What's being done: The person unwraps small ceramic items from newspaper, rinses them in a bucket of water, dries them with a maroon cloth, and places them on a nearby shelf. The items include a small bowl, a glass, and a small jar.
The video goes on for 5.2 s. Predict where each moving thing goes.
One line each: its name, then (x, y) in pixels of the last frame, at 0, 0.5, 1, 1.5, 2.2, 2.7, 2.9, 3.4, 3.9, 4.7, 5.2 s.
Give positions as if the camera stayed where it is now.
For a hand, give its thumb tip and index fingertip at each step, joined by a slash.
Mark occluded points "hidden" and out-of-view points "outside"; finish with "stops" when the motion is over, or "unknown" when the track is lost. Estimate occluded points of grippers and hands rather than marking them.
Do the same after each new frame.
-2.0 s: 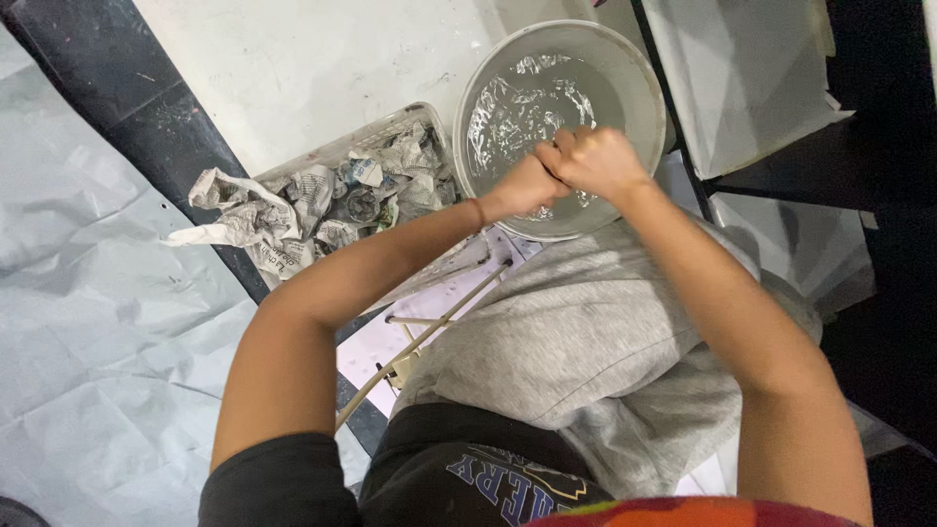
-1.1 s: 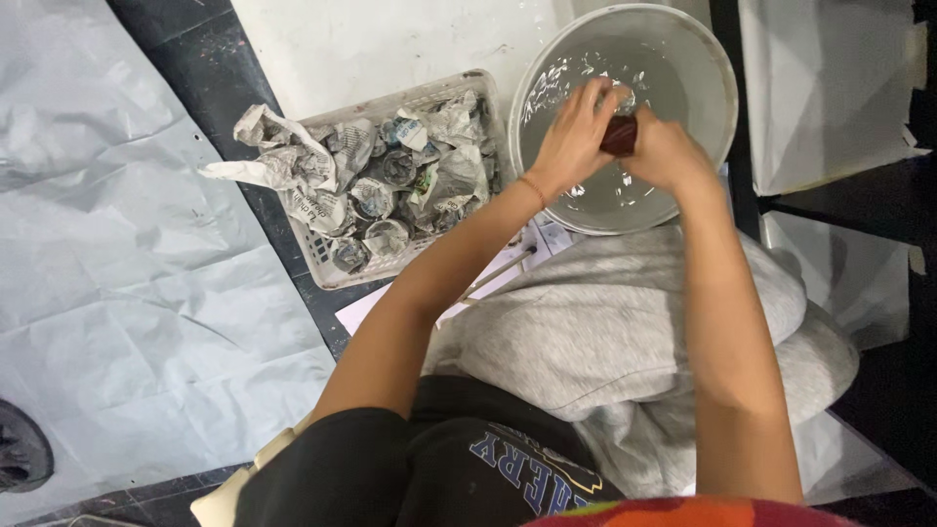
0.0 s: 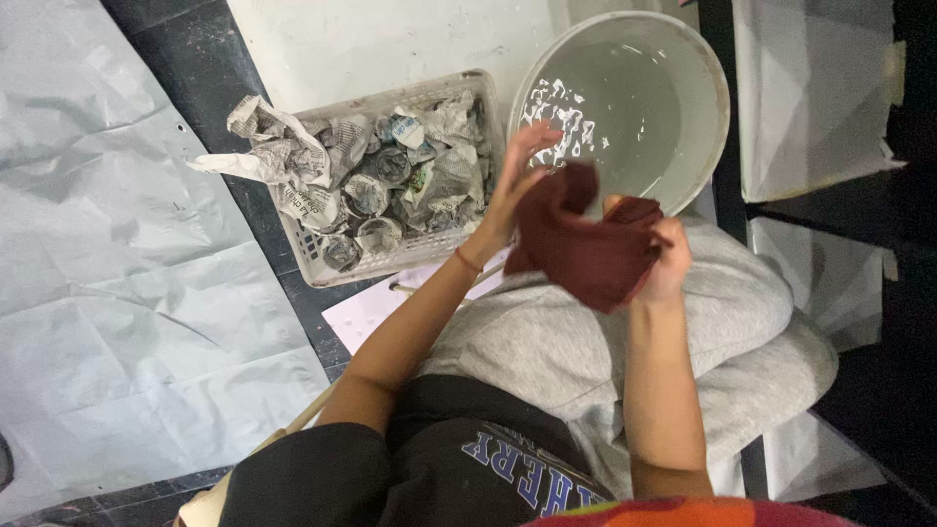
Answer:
maroon cloth: (586, 246) (522, 215) (560, 189) (582, 164) (540, 137) (483, 110) (482, 114) (516, 112) (504, 117) stops
left hand: (549, 165)/(549, 119) (479, 144)/(500, 189) (526, 132)/(551, 148) (555, 96)/(571, 120) (535, 171)/(537, 125) (496, 132)/(465, 93) (495, 124)/(494, 94) (481, 124)/(487, 88) (448, 226)/(452, 212) (426, 182)/(427, 168) (432, 214)/(430, 206)
right hand: (659, 211)/(620, 223) (580, 170)/(549, 161) (611, 178)/(599, 164) (649, 154)/(609, 117) (565, 130)/(587, 114) (490, 199)/(517, 108) (547, 164)/(571, 99) (539, 131)/(565, 105) (454, 202)/(435, 181) (467, 206)/(455, 192) (469, 205)/(461, 196)

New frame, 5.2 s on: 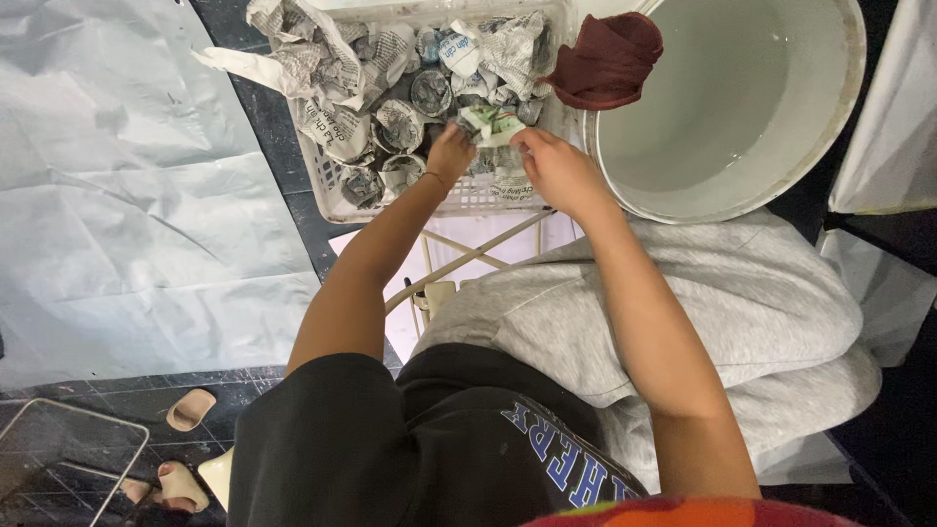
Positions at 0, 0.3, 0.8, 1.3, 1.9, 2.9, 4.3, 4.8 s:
blue and white ceramic lid: hidden hidden hidden hidden (476, 115) (523, 122) (714, 92) (713, 88)
crumpled newspaper wrapper with green print: (490, 127) (497, 136) (485, 137) (468, 129) (456, 124) (474, 125) (531, 139) (531, 139)
left hand: (466, 154)/(465, 144) (466, 145)/(471, 143) (463, 106)/(491, 101) (437, 88)/(467, 95) (422, 107)/(458, 105) (456, 117)/(440, 93) (705, 64)/(711, 77) (692, 54)/(717, 75)
right hand: (528, 158)/(520, 144) (537, 148)/(527, 132) (502, 163)/(495, 134) (520, 145)/(511, 129) (505, 165)/(503, 168) (540, 127)/(551, 115) (693, 107)/(749, 100) (709, 90)/(754, 95)

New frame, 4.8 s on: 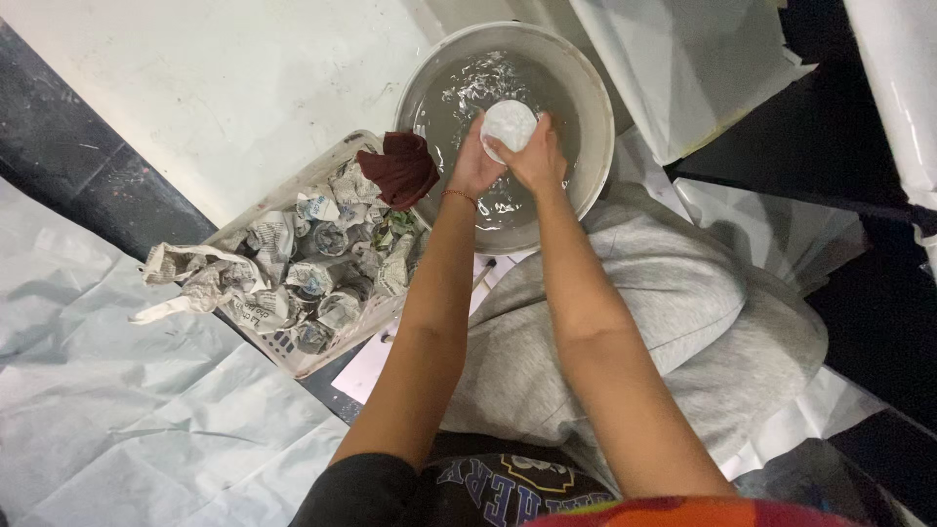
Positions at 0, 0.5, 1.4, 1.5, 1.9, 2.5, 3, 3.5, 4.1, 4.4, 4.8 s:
blue and white ceramic lid: (508, 129) (494, 118) (498, 140) (500, 139) (489, 143) (482, 137) (484, 154) (481, 144) (490, 152) (497, 147) (480, 134)
left hand: (479, 114)/(512, 114) (479, 117)/(492, 112) (483, 126)/(456, 134) (482, 124)/(482, 128) (467, 117)/(486, 121) (467, 118)/(481, 117) (466, 140)/(475, 142) (460, 126)/(473, 120) (472, 127)/(481, 131) (459, 134)/(470, 133) (482, 182)/(466, 140)
right hand: (491, 141)/(542, 116) (482, 135)/(528, 104) (524, 132)/(525, 140) (525, 130)/(526, 136) (483, 151)/(488, 128) (488, 145)/(495, 109) (498, 143)/(501, 139) (483, 166)/(481, 160) (499, 171)/(497, 164) (515, 136)/(511, 139) (487, 145)/(491, 136)

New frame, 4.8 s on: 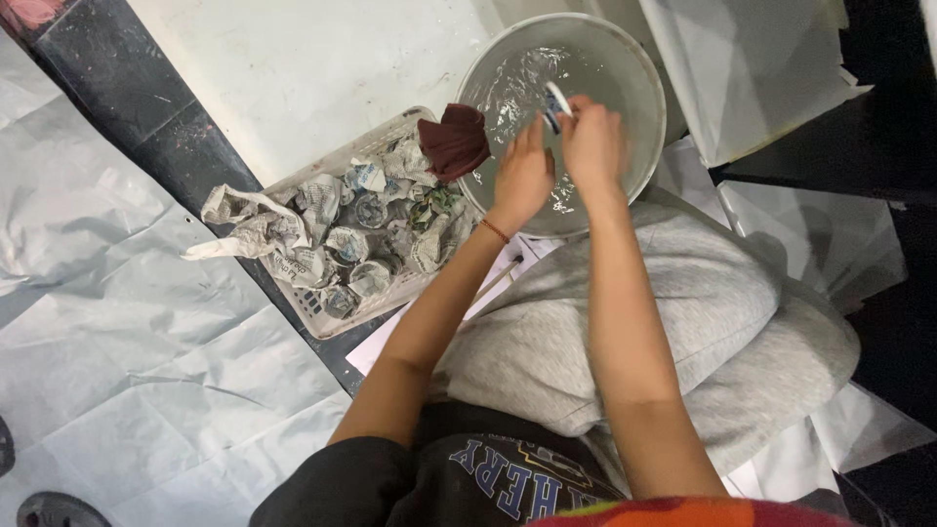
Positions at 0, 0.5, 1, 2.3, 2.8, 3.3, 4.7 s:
maroon cloth: (454, 142) (452, 136) (508, 118) (474, 166) (438, 203) (456, 256) (507, 299)
blue and white ceramic lid: (556, 107) (566, 143) (566, 131) (553, 211) (501, 380) (492, 382) outside
left hand: (545, 159)/(537, 116) (500, 148)/(498, 123) (482, 90)/(490, 80) (447, 159)/(458, 128) (454, 233)/(474, 201) (442, 329)/(449, 286) (444, 349)/(487, 319)
right hand: (562, 118)/(567, 110) (571, 143)/(579, 138) (604, 102)/(595, 103) (593, 176)/(579, 184) (568, 380)/(553, 379) (507, 476)/(584, 398) outside/(638, 511)

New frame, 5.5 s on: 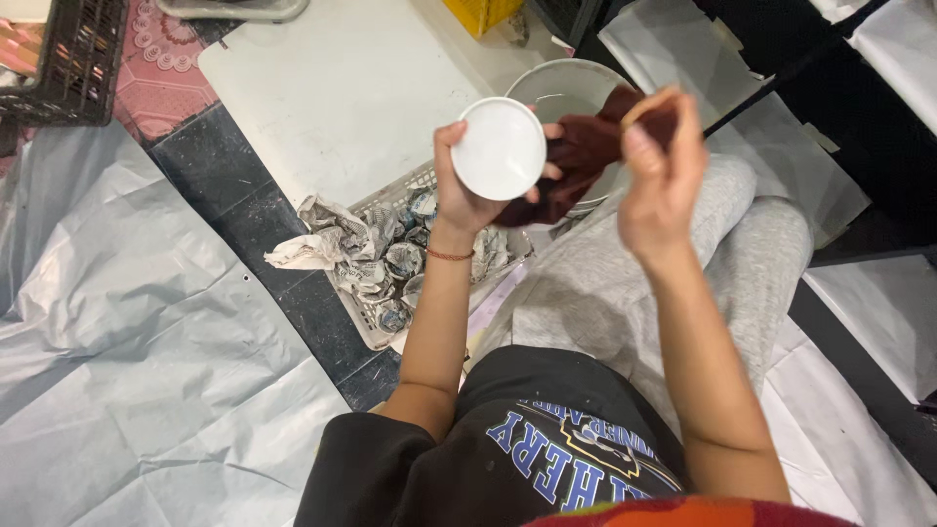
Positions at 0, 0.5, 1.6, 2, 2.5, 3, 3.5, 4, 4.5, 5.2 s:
maroon cloth: (589, 151) (565, 127) (544, 131) (622, 171) (654, 167) (587, 200) (581, 198) (603, 178) (595, 136) (604, 151)
blue and white ceramic lid: (499, 148) (519, 114) (506, 149) (543, 152) (588, 157) (588, 160) (547, 158) (549, 165) (553, 181) (553, 179)
left hand: (455, 121)/(530, 111) (466, 104)/(542, 81) (486, 142)/(492, 95) (518, 143)/(539, 88) (556, 156)/(570, 100) (539, 185)/(591, 107) (522, 171)/(539, 84) (520, 173)/(547, 95) (534, 189)/(569, 115) (538, 163)/(572, 168)
right hand: (632, 125)/(629, 118) (547, 188)/(570, 180) (533, 180)/(547, 155) (660, 165)/(616, 141) (624, 175)/(656, 151) (557, 215)/(578, 195) (552, 215)/(575, 188) (600, 167)/(606, 158) (562, 160)/(590, 133) (603, 137)/(613, 113)

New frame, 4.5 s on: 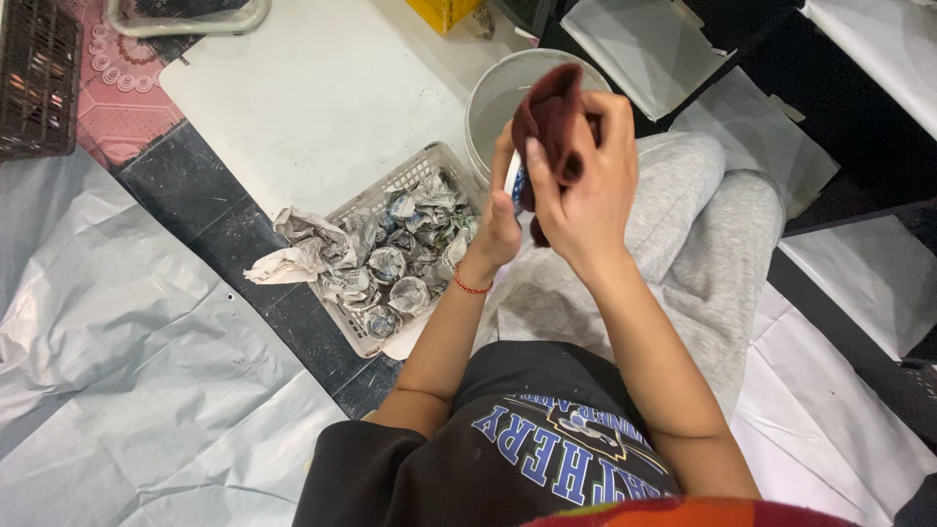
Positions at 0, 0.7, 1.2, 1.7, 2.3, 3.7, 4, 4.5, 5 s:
maroon cloth: (553, 129) (562, 144) (543, 183) (605, 120) (514, 184) (558, 211) (584, 218) (542, 197) (639, 185)
blue and white ceramic lid: (518, 179) (523, 173) (522, 148) (537, 167) (522, 141) (515, 162) (529, 157) (515, 152) (588, 169)
left hand: (497, 189)/(528, 109) (506, 159)/(542, 160) (482, 132)/(513, 93) (498, 136)/(548, 104) (444, 173)/(516, 109) (495, 173)/(518, 116) (507, 174)/(523, 109) (472, 146)/(516, 109) (552, 134)/(609, 114)
right hand: (523, 157)/(548, 127) (560, 130)/(567, 105) (535, 191)/(542, 165) (593, 121)/(591, 103) (514, 206)/(506, 172) (548, 183)/(543, 171) (603, 159)/(574, 150) (539, 221)/(525, 197) (637, 177)/(658, 155)

